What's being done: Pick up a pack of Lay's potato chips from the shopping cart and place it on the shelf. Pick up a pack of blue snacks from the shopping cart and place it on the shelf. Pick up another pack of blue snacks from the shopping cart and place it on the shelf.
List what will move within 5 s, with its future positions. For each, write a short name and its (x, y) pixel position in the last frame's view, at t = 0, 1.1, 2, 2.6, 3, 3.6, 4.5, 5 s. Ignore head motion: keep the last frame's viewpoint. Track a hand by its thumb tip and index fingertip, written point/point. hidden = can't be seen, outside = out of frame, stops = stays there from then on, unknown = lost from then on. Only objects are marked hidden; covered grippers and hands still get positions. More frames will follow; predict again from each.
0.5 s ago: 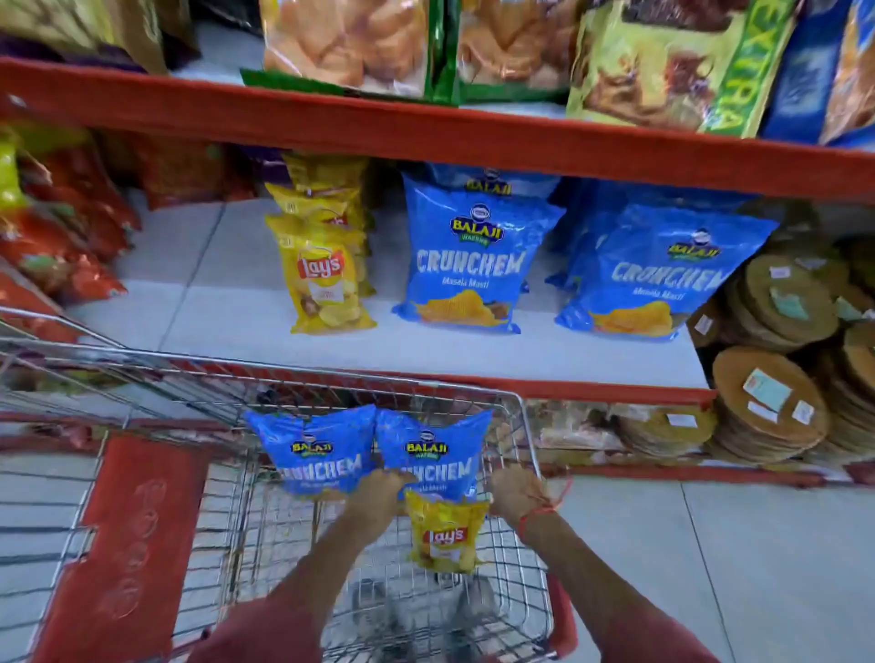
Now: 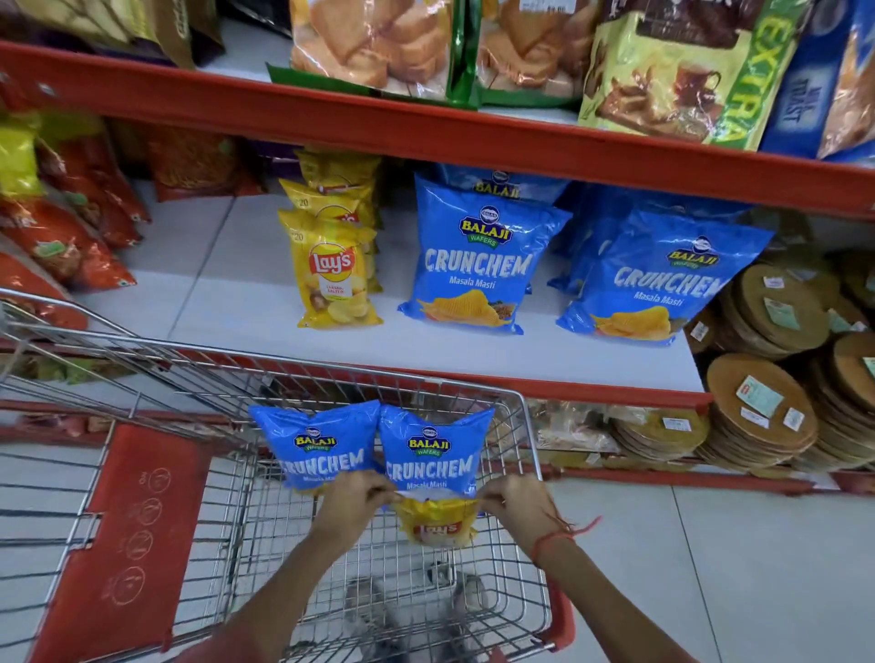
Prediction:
yellow Lay's chips pack: (437, 524) (360, 314) (367, 301) stops
blue Balaji Crunchem pack: (432, 454) (432, 454) (425, 463) (434, 470) (458, 403) (535, 314) (523, 310) (523, 310)
left hand: (399, 495)/(400, 494) (306, 286)/(305, 281) (373, 421)/(395, 396) (373, 429)/(384, 428) (379, 339)/(390, 337) (475, 248)/(471, 249) (294, 407)/(290, 394) (245, 429)/(257, 417)
right hand: (478, 501)/(477, 503) (401, 267)/(397, 263) (471, 436)/(476, 404) (497, 450)/(499, 440) (543, 370)/(558, 364) (622, 256)/(635, 248) (420, 398)/(414, 399) (350, 429)/(360, 419)

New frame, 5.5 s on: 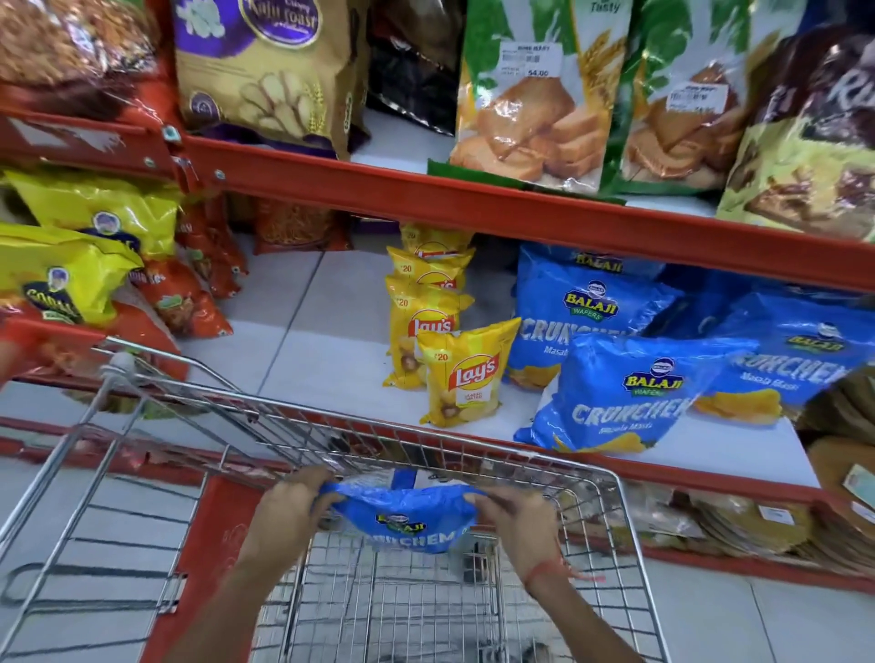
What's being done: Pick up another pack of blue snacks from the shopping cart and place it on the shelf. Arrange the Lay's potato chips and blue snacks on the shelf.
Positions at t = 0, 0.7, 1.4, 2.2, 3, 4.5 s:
yellow Lay's chips pack: (466, 373) (466, 373) (466, 373) (466, 373) (426, 376) (423, 378)
blue Balaji Crunchem pack: (632, 396) (632, 396) (632, 396) (645, 404) (643, 394) (600, 399)
blue Balaji Crunchem pack: (402, 518) (750, 524) (867, 431) (850, 430) stops
left hand: (338, 490)/(333, 485) (653, 459)/(658, 444) (829, 377)/(813, 372) (629, 359)/(628, 345) (387, 326)/(386, 326) (540, 306)/(534, 310)
right hand: (469, 502)/(468, 495) (872, 461)/(873, 451) outside (760, 340)/(748, 336) (466, 342)/(464, 326) (669, 360)/(664, 337)

